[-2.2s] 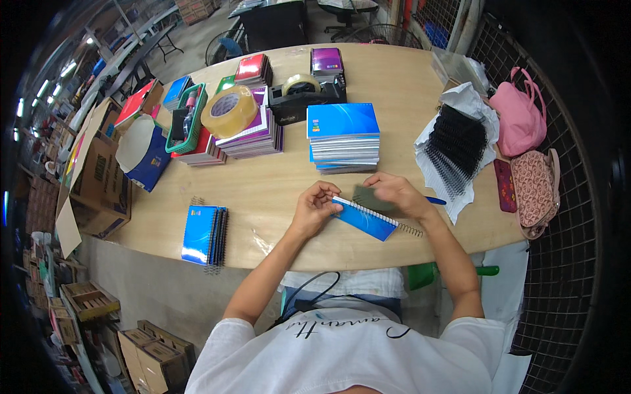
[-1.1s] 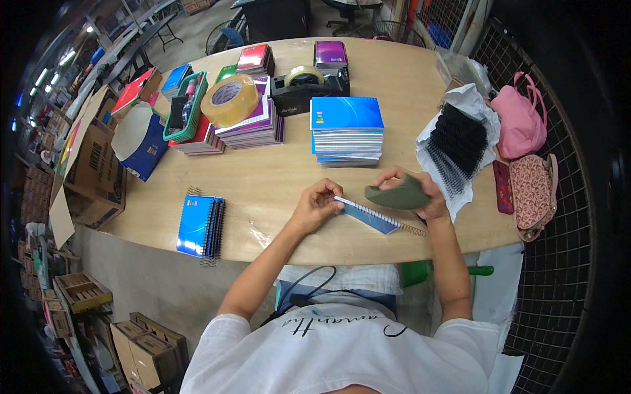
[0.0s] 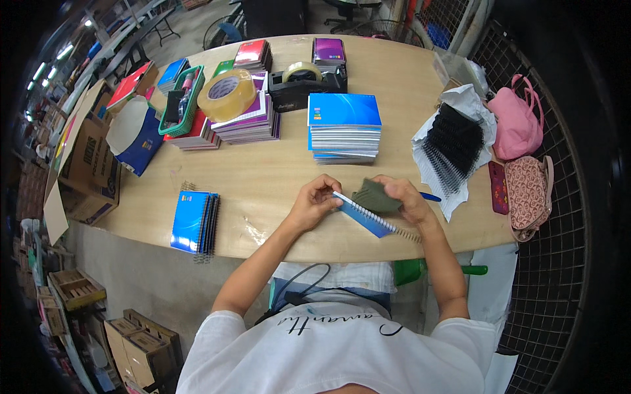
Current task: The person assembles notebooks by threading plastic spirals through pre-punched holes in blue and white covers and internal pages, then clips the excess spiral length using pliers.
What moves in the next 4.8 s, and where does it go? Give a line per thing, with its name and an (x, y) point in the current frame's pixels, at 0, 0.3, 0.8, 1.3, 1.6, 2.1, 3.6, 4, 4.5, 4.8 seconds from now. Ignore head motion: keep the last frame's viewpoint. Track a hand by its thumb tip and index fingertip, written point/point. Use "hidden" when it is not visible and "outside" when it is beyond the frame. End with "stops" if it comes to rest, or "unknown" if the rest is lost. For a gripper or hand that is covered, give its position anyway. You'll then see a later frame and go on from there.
blue notebook: (363, 217) (363, 217) (366, 215) (366, 217) (367, 217) (367, 213) (360, 220) (353, 212) (353, 206) (357, 212)
dark green rubber pad: (377, 197) (377, 196) (377, 195) (376, 193) (369, 194) (396, 155) (393, 165) stops
blue-handled pliers: (428, 196) (428, 196) (428, 196) (428, 196) (428, 196) (428, 196) (428, 196) (414, 218) (378, 223) (379, 229)
black spiral coil: (380, 220) (379, 222) (379, 216) (379, 217) (378, 218) (379, 207) (376, 209) (366, 200) (369, 197) (375, 202)
left hand: (343, 203)/(338, 192) (343, 204)/(339, 193) (343, 203)/(338, 192) (344, 205)/(339, 193) (345, 205)/(339, 192) (345, 205)/(341, 193) (344, 207)/(337, 197) (342, 207)/(336, 199) (344, 211)/(345, 205) (347, 217)/(348, 212)
right hand: (377, 191)/(367, 195) (379, 188)/(368, 192) (378, 188)/(369, 191) (371, 189)/(366, 196) (371, 188)/(366, 193) (382, 190)/(383, 177) (411, 206)/(426, 187) (398, 220)/(411, 202) (362, 232)/(382, 211) (361, 238)/(376, 225)

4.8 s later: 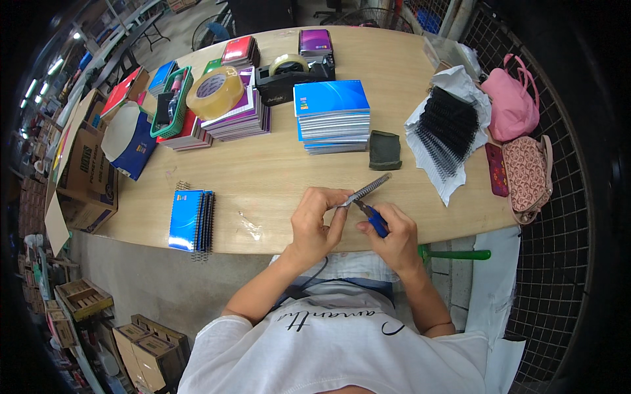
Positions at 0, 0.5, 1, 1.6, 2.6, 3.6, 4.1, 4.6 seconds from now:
blue notebook: (350, 200) (364, 216) (367, 219) (351, 215) (344, 219) (192, 220) (183, 220) (183, 220)
blue notebook: (331, 97) (331, 97) (331, 97) (331, 97) (331, 97) (331, 97) (331, 97) (315, 93)
dark green rubber pad: (385, 150) (385, 150) (366, 199) (407, 161) stops
blue-handled pliers: (373, 216) (434, 218) (434, 218) (428, 195) (365, 199) (373, 184) (360, 174) (366, 181)
black spiral coil: (367, 188) (376, 219) (374, 219) (361, 204) (356, 209) (174, 218) stops
left hand: (340, 205)/(340, 200) (340, 202)/(334, 191) (343, 204)/(336, 193) (332, 200)/(324, 169) (328, 203)/(319, 169) (174, 240)/(169, 241) (264, 124)/(245, 113) (287, 104)/(270, 76)
right hand: (356, 227)/(371, 212) (395, 178)/(401, 148) (369, 195)/(364, 196) (421, 199)/(432, 178) (363, 210)/(363, 191) (372, 193)/(380, 178) (362, 185)/(368, 167) (434, 161)/(439, 156)

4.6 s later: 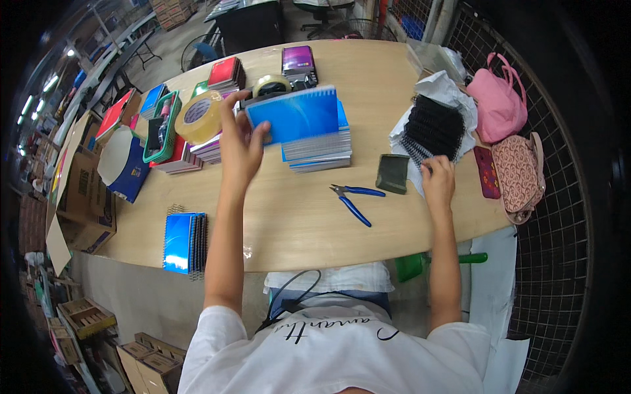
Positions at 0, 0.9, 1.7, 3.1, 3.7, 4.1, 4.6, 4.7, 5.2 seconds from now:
blue notebook: (293, 115) (319, 225) (321, 226) (323, 227) (322, 227) (319, 228) (321, 228) (317, 231) (321, 236)
black spiral coil: hidden (383, 215) (377, 223) (371, 224) (371, 224) (381, 218) (382, 225) (375, 240) (372, 250)
left hand: (267, 127)/(249, 101) (315, 225)/(307, 217) (316, 227)/(308, 221) (337, 230)/(308, 220) (335, 227)/(307, 220) (336, 230)/(308, 222) (334, 235)/(308, 221) (330, 238)/(303, 225) (333, 243)/(308, 226)
right hand: (420, 170)/(425, 165) (372, 214)/(366, 208) (357, 230)/(358, 221) (358, 228)/(359, 223) (360, 232)/(363, 225) (351, 232)/(354, 220) (390, 175)/(385, 150) (389, 173)/(390, 148) (399, 166)/(390, 149)

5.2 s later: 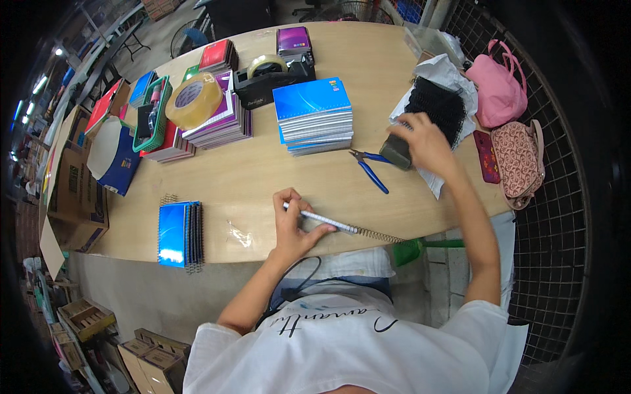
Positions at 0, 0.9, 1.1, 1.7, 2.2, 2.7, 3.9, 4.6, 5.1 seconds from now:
blue notebook: (322, 221) (333, 219) (330, 214) (327, 211) (333, 214) (332, 218) (327, 236) (196, 242) (177, 239)
dark green rubber pad: (397, 150) (409, 176) (378, 199) (363, 197) (346, 207) (335, 197) (331, 178) stops
blue-handled pliers: (370, 164) (370, 164) (370, 164) (370, 164) (370, 164) (370, 164) (359, 172) (384, 173) (391, 174)
black spiral coil: (376, 234) (381, 235) (381, 231) (366, 227) (362, 228) (341, 217) (340, 224) (214, 225) (160, 222)
left hand: (335, 228)/(309, 211) (343, 227)/(323, 207) (337, 222)/(317, 203) (335, 220)/(314, 199) (337, 218)/(318, 196) (309, 203)/(297, 179) (312, 215)/(292, 173) (183, 199)/(187, 190) (186, 209)/(193, 202)
right hand: (400, 149)/(392, 131) (410, 213)/(393, 173) (375, 226)/(365, 194) (361, 213)/(350, 202) (350, 205)/(343, 200) (341, 201)/(330, 194) (349, 199)/(332, 189) (385, 184)/(382, 165) (366, 202)/(360, 181)

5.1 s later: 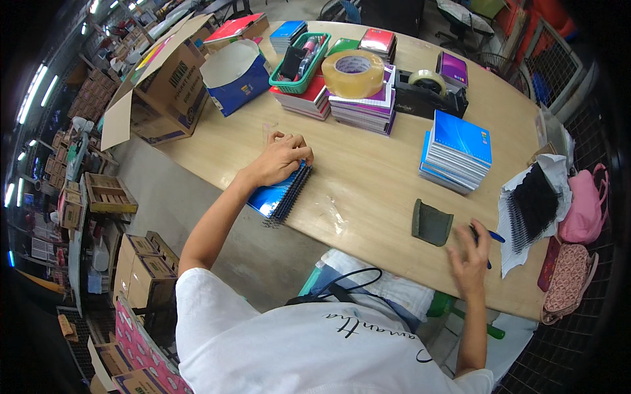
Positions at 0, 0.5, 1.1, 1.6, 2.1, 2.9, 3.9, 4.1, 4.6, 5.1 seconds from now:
blue notebook: (462, 137) (462, 137) (460, 139) (466, 125) (414, 228) (414, 230) (414, 228) (413, 229) (408, 234) (416, 236)
dark green rubber pad: (432, 223) (432, 223) (432, 223) (432, 223) (432, 223) (432, 223) (432, 223) (432, 223) (442, 202) (444, 242)
black spiral coil: hidden hidden hidden hidden (470, 243) (461, 252) (465, 255) (467, 258) (445, 273) (445, 270)
left hand: (294, 164)/(305, 162) (418, 118)/(407, 108) (470, 153)/(487, 159) (475, 110)/(496, 110) (405, 226)/(414, 211) (415, 229)/(408, 219) (415, 227)/(408, 219) (416, 228)/(408, 220) (413, 242)/(402, 221) (419, 245)/(409, 217)
right hand: (453, 249)/(460, 228) (463, 232)/(474, 216) (503, 231)/(508, 223) (517, 215)/(522, 214) (473, 248)/(473, 233) (450, 253)/(453, 244) (444, 249)/(451, 238) (440, 248)/(447, 239) (434, 210)/(456, 205) (446, 250)/(441, 238)

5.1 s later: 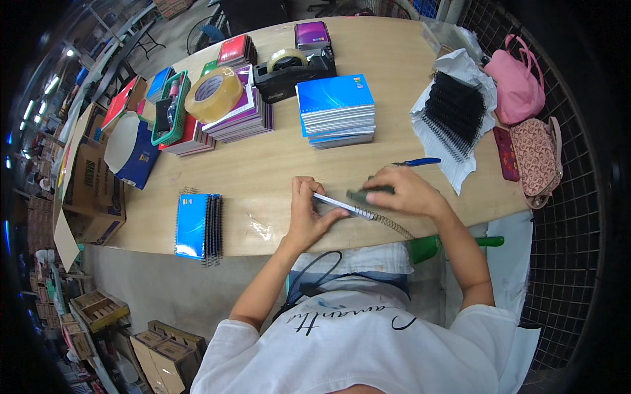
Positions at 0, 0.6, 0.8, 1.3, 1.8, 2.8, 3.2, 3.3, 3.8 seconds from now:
blue notebook: (341, 206) (353, 207) (352, 206) (355, 207) (355, 213) (353, 205) (355, 210) (353, 211) (351, 215)
dark green rubber pad: (369, 197) (361, 191) (354, 188) (351, 185) (356, 181) (339, 177) stops
black spiral coil: (386, 222) (382, 218) (379, 218) (366, 207) (363, 215) (361, 192) (359, 193) (363, 196) (362, 201)
left hand: (348, 212)/(322, 193) (357, 214)/(332, 191) (348, 210)/(329, 181) (329, 196)/(317, 168) (331, 200)/(317, 171) (330, 197)/(309, 165) (343, 199)/(322, 163) (343, 200)/(322, 163) (333, 200)/(310, 162)
right hand: (374, 204)/(367, 195) (371, 194)/(362, 187) (363, 189)/(358, 181) (358, 178)/(350, 186) (360, 167)/(350, 175) (410, 174)/(410, 152) (357, 198)/(356, 191) (358, 197)/(360, 189) (402, 170)/(406, 145)

